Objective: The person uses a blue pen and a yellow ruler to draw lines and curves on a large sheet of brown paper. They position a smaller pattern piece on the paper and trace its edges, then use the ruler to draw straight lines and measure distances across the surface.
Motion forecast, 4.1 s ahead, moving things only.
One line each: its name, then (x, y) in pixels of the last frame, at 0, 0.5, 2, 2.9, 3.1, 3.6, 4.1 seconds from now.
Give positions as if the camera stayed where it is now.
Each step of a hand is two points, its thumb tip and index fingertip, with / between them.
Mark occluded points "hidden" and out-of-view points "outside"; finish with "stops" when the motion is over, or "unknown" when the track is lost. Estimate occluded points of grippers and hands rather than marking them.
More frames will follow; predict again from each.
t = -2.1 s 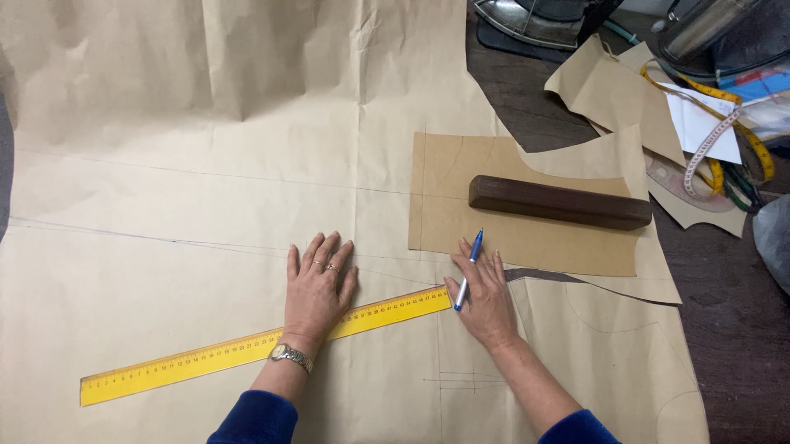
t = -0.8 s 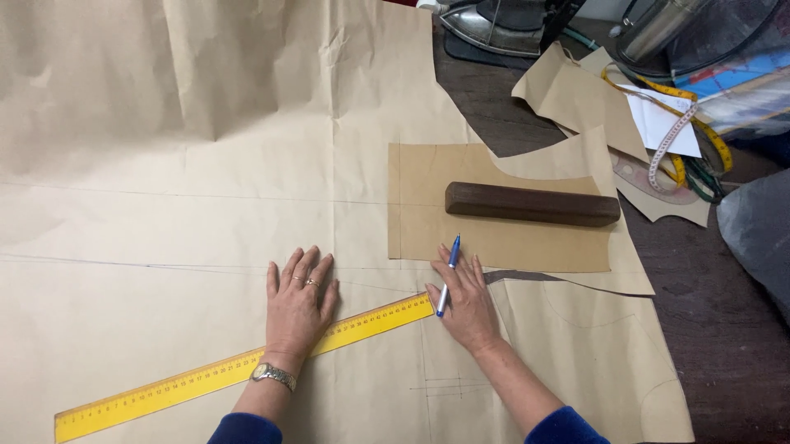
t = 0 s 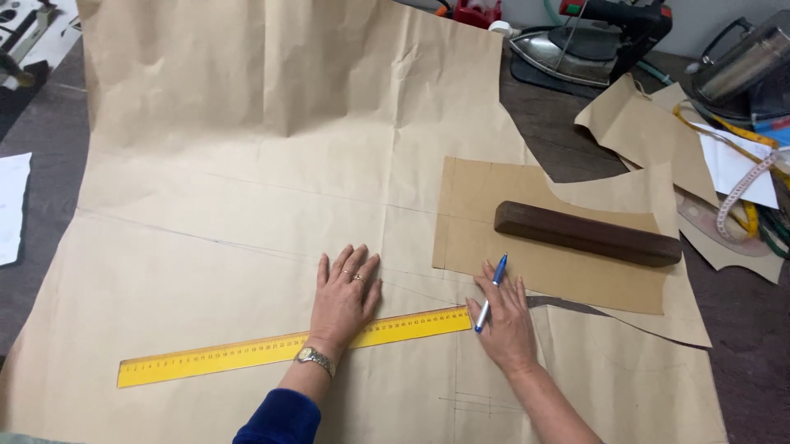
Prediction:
blue and silver pen: (491, 294) (503, 306) (747, 326) stops
left hand: (380, 284)/(376, 258) (398, 292)/(389, 263) (423, 324)/(418, 293) stops
right hand: (467, 305)/(473, 280) (479, 314)/(487, 291) (718, 322)/(724, 304) (709, 325)/(721, 307) stops

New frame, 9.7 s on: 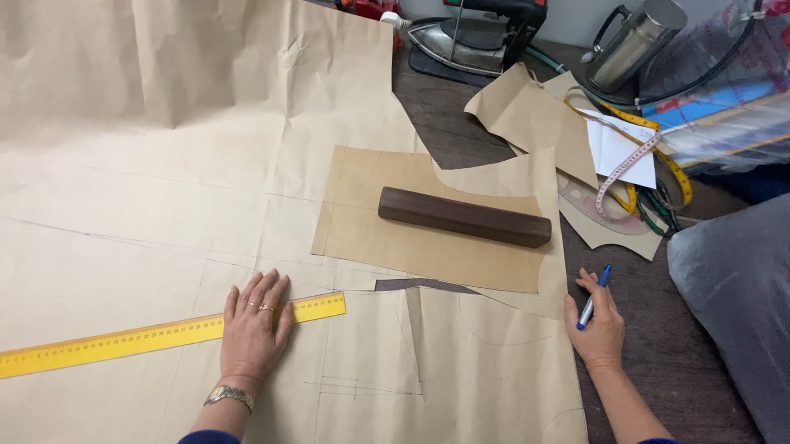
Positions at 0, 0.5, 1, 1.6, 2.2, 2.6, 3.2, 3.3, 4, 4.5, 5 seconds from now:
yellow ruler: (162, 337) (162, 337) (162, 337) (162, 337) (162, 337) (162, 337) (169, 340) (168, 340) (175, 337) (183, 333) (179, 330)
blue and silver pen: (594, 296) (593, 298) (594, 297) (594, 297) (552, 281) (354, 293) (323, 301) (319, 302) (315, 304) stops
left hand: (289, 307)/(285, 279) (289, 307)/(286, 278) (289, 308)/(285, 279) (289, 307)/(285, 279) (288, 307)/(283, 278) (281, 308)/(277, 280) (164, 354)/(161, 326) (167, 353)/(164, 323) (167, 354)/(159, 328) (175, 338)/(167, 324) (171, 321)/(156, 327)
right hand: (569, 298)/(577, 283) (570, 300)/(577, 283) (569, 300)/(577, 283) (570, 300)/(577, 283) (534, 274)/(533, 262) (333, 301)/(333, 280) (306, 306)/(306, 286) (303, 307)/(302, 285) (296, 311)/(298, 288) stops

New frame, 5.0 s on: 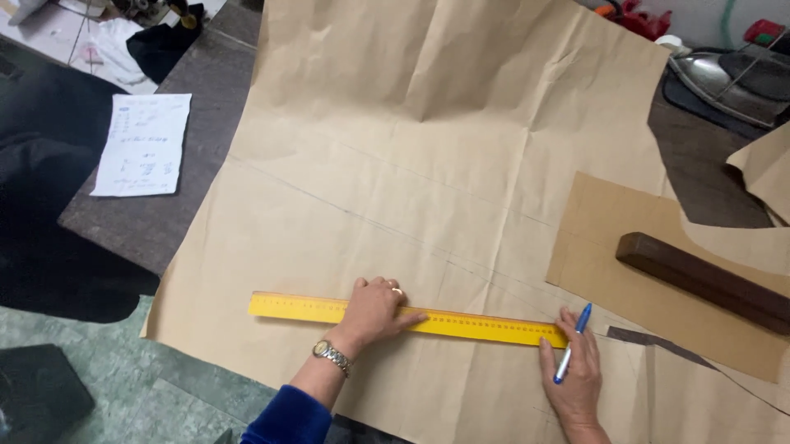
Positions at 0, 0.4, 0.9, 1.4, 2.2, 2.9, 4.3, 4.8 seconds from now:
yellow ruler: (409, 319) (400, 319) (395, 318) (393, 317) (397, 318) (487, 336) (609, 293) (599, 293)
blue and silver pen: (573, 343) (573, 343) (574, 343) (574, 342) (573, 341) (549, 351) (650, 309) (625, 308)
left hand: (426, 317)/(400, 315) (427, 326)/(403, 312) (423, 325)/(397, 320) (421, 323)/(397, 316) (422, 322)/(404, 314) (513, 341)/(480, 333) (489, 298)/(494, 266) (479, 293)/(483, 258)
right hand: (545, 342)/(556, 324) (537, 343)/(556, 323) (539, 340)/(557, 325) (542, 340)/(557, 323) (543, 339)/(556, 325) (523, 353)/(527, 331) (616, 316)/(626, 292) (594, 307)/(609, 289)

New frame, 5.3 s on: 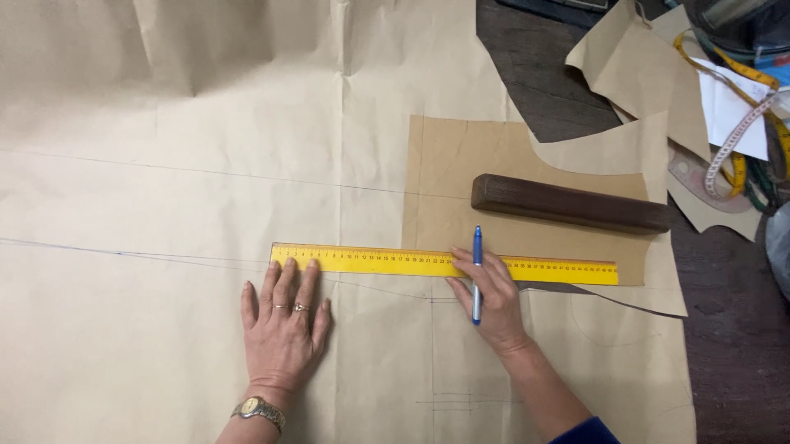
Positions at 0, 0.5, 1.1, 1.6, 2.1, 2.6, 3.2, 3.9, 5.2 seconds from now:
yellow ruler: (446, 265) (440, 265) (438, 263) (437, 263) (438, 263) (438, 264) (424, 272) (409, 282) (421, 272)
blue and silver pen: (476, 275) (478, 274) (478, 273) (478, 275) (478, 274) (488, 271) (248, 223) (229, 236) (484, 263)
left hand: (325, 302)/(313, 263) (322, 299)/(305, 263) (324, 300)/(312, 262) (323, 300)/(311, 261) (324, 300)/(312, 262) (326, 302)/(313, 261) (320, 303)/(304, 265) stops
right hand: (447, 281)/(454, 262) (448, 282)/(457, 260) (448, 281)/(454, 260) (447, 281)/(455, 259) (449, 281)/(455, 260) (462, 274)/(466, 253) (232, 241)/(246, 243) (216, 259)/(237, 255) (463, 275)/(459, 259)

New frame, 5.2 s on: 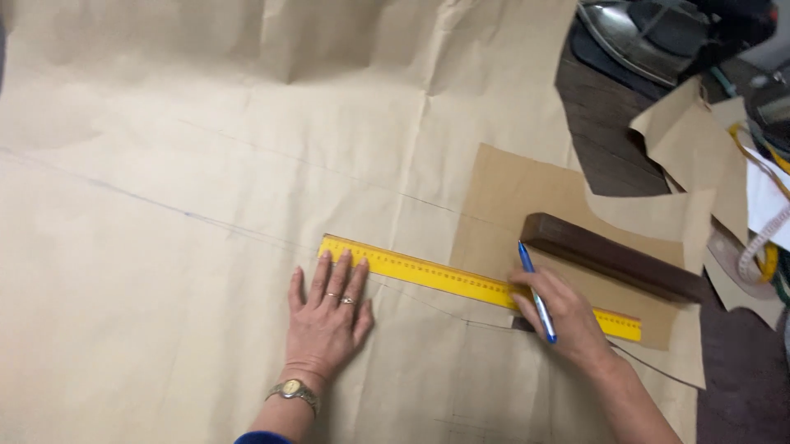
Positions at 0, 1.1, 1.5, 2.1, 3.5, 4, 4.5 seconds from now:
yellow ruler: (476, 287) (502, 293) (533, 202) (523, 167) (528, 158) stops
blue and silver pen: (537, 291) (533, 294) (585, 207) (555, 163) stops
left hand: (368, 302)/(364, 260) (373, 306)/(367, 261) (373, 302)/(363, 259) (374, 298)/(364, 257) (421, 169)/(420, 129) stops
right hand: (514, 299)/(512, 283) (531, 323)/(516, 295) (566, 232)/(564, 197) (542, 189)/(533, 162) (531, 174)/(536, 152) stops

